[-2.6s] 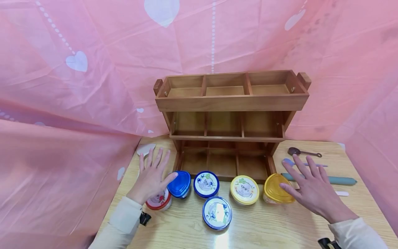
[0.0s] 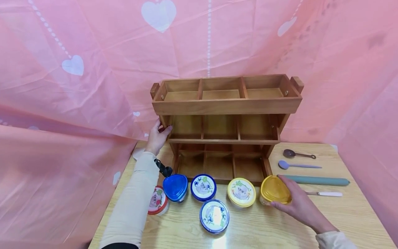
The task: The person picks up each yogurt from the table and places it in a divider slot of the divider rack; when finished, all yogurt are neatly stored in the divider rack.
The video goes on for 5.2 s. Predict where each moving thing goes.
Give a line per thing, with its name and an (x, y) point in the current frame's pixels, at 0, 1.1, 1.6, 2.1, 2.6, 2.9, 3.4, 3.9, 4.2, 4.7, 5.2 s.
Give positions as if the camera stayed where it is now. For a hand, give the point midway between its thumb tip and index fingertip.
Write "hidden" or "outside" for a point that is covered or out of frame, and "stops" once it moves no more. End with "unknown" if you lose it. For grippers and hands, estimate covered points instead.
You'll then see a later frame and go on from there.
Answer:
yogurt cup with triangular yellow lid: (274, 191) (274, 189) (276, 171) (261, 161) (254, 161) stops
right hand: (280, 189) (280, 188) (283, 168) (267, 159) (261, 159) (259, 159) (261, 159) (274, 162) (279, 174) (266, 191) (258, 196)

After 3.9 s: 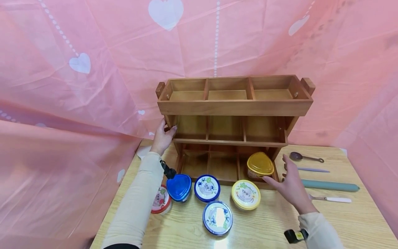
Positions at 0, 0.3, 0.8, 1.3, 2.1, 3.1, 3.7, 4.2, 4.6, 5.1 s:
yogurt cup with round yellow lid: (246, 195) (246, 195) (246, 195) (246, 195) (246, 194) (245, 191) (238, 177) (229, 167) (223, 162) (222, 162)
right hand: (281, 165) (286, 178) (271, 195) (263, 199) (255, 193) (254, 192) (248, 178) (238, 168) (232, 162) (231, 162)

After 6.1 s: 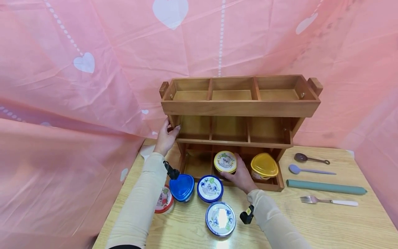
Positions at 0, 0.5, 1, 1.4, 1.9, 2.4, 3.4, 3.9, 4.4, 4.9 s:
yogurt cup with round blue lid: (221, 219) (221, 219) (221, 219) (221, 219) (221, 219) (221, 219) (220, 220) (222, 221) (226, 215) (219, 195)
right hand: (235, 163) (238, 164) (240, 178) (239, 198) (235, 212) (233, 218) (230, 219) (231, 220) (237, 213) (231, 195)

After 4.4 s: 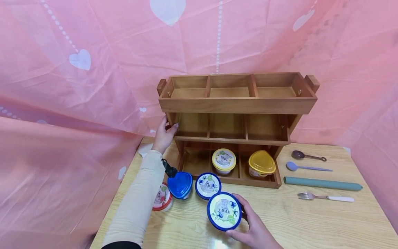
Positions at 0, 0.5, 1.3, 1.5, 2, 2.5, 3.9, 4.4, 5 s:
yogurt cup with round blue lid: (224, 212) (217, 192) (198, 160) (197, 159) (192, 154) (190, 155) (191, 158) stops
right hand: (235, 210) (229, 192) (209, 160) (208, 158) (202, 154) (199, 155) (201, 156) (205, 154) (218, 166)

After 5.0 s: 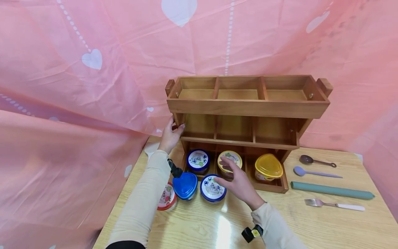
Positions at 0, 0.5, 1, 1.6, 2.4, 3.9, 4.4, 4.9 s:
yogurt cup with round blue lid: (213, 188) (213, 188) (213, 188) (213, 188) (210, 188) (226, 182) (251, 165) (270, 145)
right hand: (224, 168) (230, 183) (230, 188) (225, 186) (219, 188) (236, 183) (260, 166) (282, 147)

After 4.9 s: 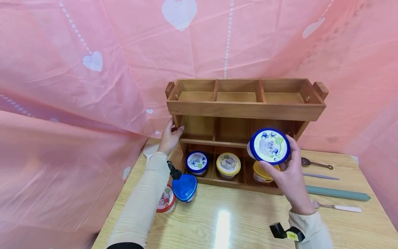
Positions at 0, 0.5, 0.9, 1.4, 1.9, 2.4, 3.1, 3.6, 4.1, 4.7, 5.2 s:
yogurt cup with round blue lid: (269, 147) (274, 134) (274, 131) stops
right hand: (280, 149) (284, 134) (284, 128) (281, 128) (280, 128) (285, 132) (265, 170) (251, 187) (241, 194) (218, 190) (206, 188)

